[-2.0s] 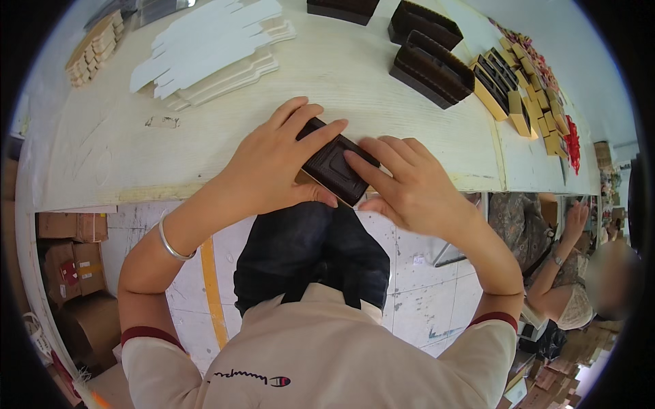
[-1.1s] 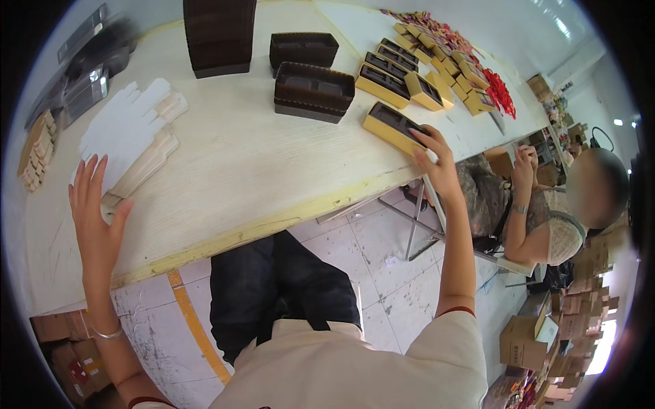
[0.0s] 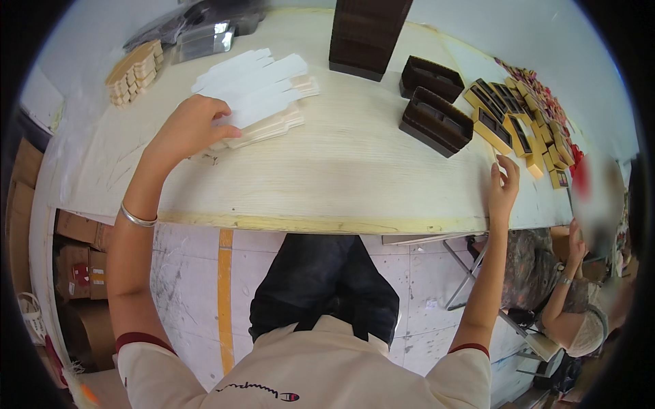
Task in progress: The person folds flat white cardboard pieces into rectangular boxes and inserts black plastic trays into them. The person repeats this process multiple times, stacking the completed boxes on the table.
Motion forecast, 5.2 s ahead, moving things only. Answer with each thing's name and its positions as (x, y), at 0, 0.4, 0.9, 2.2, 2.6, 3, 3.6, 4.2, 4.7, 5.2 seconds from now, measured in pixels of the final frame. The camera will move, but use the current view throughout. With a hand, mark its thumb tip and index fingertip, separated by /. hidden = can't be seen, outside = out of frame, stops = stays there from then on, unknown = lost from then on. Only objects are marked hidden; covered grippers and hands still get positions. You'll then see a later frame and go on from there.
white and gold cardboard box blank: (246, 88) (249, 67) (356, 188) (322, 211) (333, 208) (334, 205) (346, 205) (349, 204) (347, 207) (349, 188)
left hand: (234, 132)/(225, 114) (216, 95)/(217, 84) (333, 234)/(331, 229) (297, 191)/(308, 163) (326, 183)/(342, 168) (324, 187)/(337, 175) (344, 221)/(337, 203) (340, 254)/(348, 220) (347, 243)/(334, 238) (351, 218)/(348, 211)
right hand: (494, 164)/(497, 156) (496, 163)/(499, 155) (384, 246)/(384, 237) (355, 268)/(352, 224) (355, 230)/(353, 214) (345, 239)/(343, 230) (363, 228)/(356, 194) (351, 251)/(358, 235) (376, 257)/(362, 235) (356, 232)/(360, 223)

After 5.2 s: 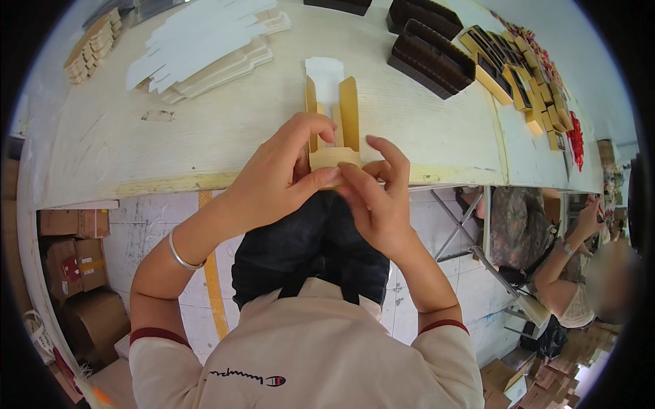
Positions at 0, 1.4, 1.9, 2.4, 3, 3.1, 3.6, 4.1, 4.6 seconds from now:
white and gold cardboard box blank: (332, 131) (318, 139) (315, 136) (309, 118) (311, 117) (314, 117) (323, 123) (318, 141) (318, 140)
black plastic tray: (434, 54) (434, 54) (434, 54) (434, 54) (434, 54) (434, 54) (434, 54) (432, 56) (461, 33)
left hand: (334, 167)/(331, 158) (306, 198)/(305, 178) (316, 183)/(313, 178) (318, 163)/(310, 130) (310, 146)/(310, 111) (309, 146)/(308, 115) (286, 172)/(284, 156) (287, 174)/(304, 117) (293, 172)/(302, 105)
right hand: (341, 183)/(345, 172) (342, 189)/(343, 176) (357, 207)/(328, 185) (332, 159)/(339, 128) (329, 170)/(322, 146) (326, 170)/(325, 151) (341, 150)/(342, 135) (455, 79)/(455, 71) (491, 59)/(488, 66)

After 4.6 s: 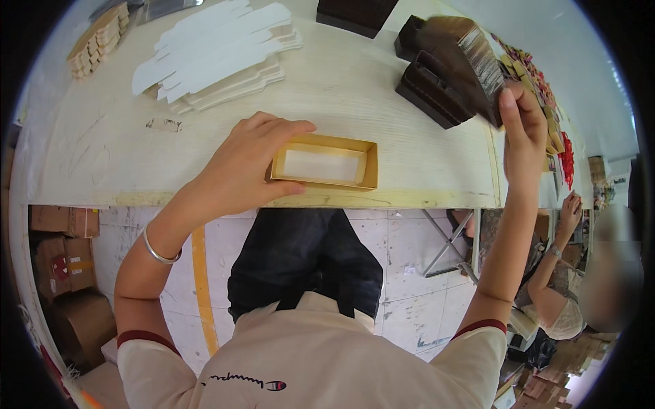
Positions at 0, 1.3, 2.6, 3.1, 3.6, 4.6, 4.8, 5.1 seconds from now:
white and gold cardboard box blank: (324, 163) (336, 187) (328, 187) (312, 176) (314, 175) (519, 96) (501, 94) (501, 89)
black plastic tray: (469, 67) (358, 165) (337, 168) (324, 160) (318, 161) (522, 91) (504, 89) (505, 86)
left hand: (298, 193)/(311, 128) (320, 195)/(330, 139) (340, 208)/(328, 149) (318, 206)/(342, 147) (316, 194)/(329, 154) (234, 132)/(229, 110) (216, 101)/(208, 77) (198, 99)/(201, 81)
right hand: (494, 95)/(491, 100) (389, 190)/(378, 155) (363, 195)/(358, 177) (356, 203)/(344, 190) (333, 189)/(340, 155) (523, 121)/(522, 111) (498, 108)/(502, 98) (498, 134)/(512, 125)

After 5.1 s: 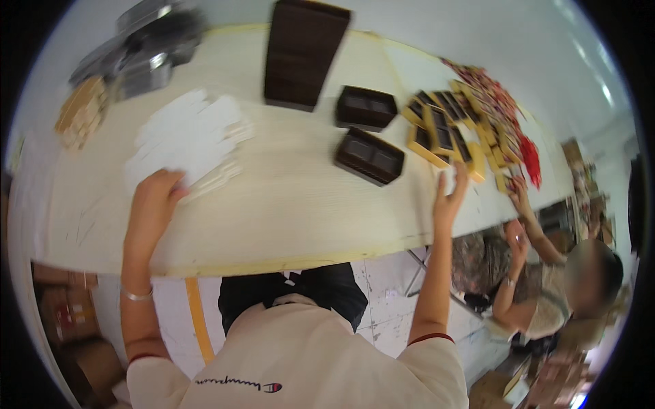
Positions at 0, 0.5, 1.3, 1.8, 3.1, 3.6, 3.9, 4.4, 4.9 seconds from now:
white and gold cardboard box blank: (184, 141) (186, 139) (315, 229) (292, 211) (295, 242) (297, 241) (297, 238) (304, 234) (298, 232)
left hand: (181, 191)/(180, 176) (190, 189)/(183, 171) (285, 273)/(283, 272) (289, 256)/(292, 238) (283, 215)/(287, 205) (286, 229)/(293, 220) (278, 256)/(271, 243) (292, 268)/(286, 247) (284, 269)/(290, 251)
right hand: (440, 174)/(454, 162) (423, 207)/(430, 196) (378, 279)/(398, 247) (319, 254)/(319, 237) (310, 275)/(311, 265) (294, 274)/(294, 260) (297, 257)/(297, 248) (301, 272)/(298, 254) (293, 269)/(304, 261)

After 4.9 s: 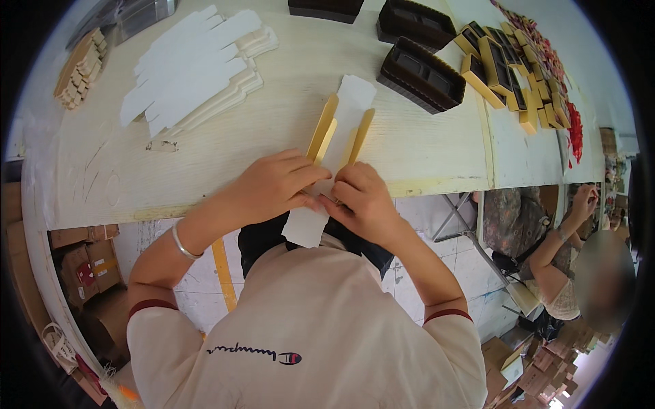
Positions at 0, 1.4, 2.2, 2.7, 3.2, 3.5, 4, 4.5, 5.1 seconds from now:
white and gold cardboard box blank: (331, 158) (333, 137) (310, 165) (313, 146) (314, 135) (309, 134) (305, 127) (315, 131) (316, 153)
left hand: (311, 204)/(319, 182) (325, 190)/(324, 183) (288, 187)/(299, 179) (300, 215)/(306, 185) (313, 180)/(316, 167) (311, 178)/(313, 174) (311, 163)/(309, 136) (301, 178)/(299, 175) (287, 182)/(278, 168)
right hand: (322, 204)/(336, 196) (342, 197)/(335, 180) (365, 192)/(344, 167) (328, 188)/(332, 178) (327, 190)/(321, 176) (342, 206)/(324, 191) (321, 165)/(326, 149) (324, 190)/(320, 177) (360, 174)/(361, 165)

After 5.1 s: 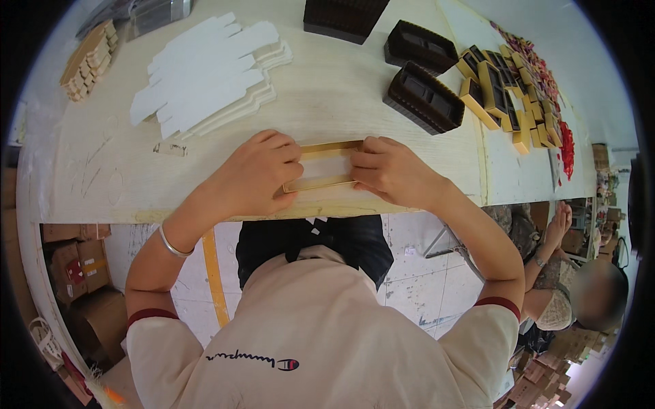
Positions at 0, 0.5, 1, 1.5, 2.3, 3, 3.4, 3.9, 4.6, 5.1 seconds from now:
white and gold cardboard box blank: (322, 167) (332, 156) (342, 159) (335, 172) (344, 179) (346, 178) (332, 178) (327, 168) (525, 107) (517, 69)
black plastic tray: (426, 95) (425, 95) (447, 93) (355, 180) (348, 167) (332, 156) (327, 159) (329, 157) (527, 103) (520, 66)
left hand: (294, 194)/(286, 179) (292, 182)/(304, 138) (305, 183)/(320, 133) (313, 192)/(335, 146) (328, 206)/(342, 135) (328, 197)/(342, 136) (335, 188)/(335, 131) (331, 178)/(334, 130) (300, 296)/(341, 223) unknown
right hand: (363, 188)/(364, 180) (432, 126)/(438, 110) (459, 123)/(461, 129) (369, 157)/(372, 152) (375, 195)/(370, 175) (364, 175)/(350, 171) (332, 214)/(339, 159) (318, 210)/(339, 162) (507, 136)/(523, 120) (372, 106)/(369, 68)

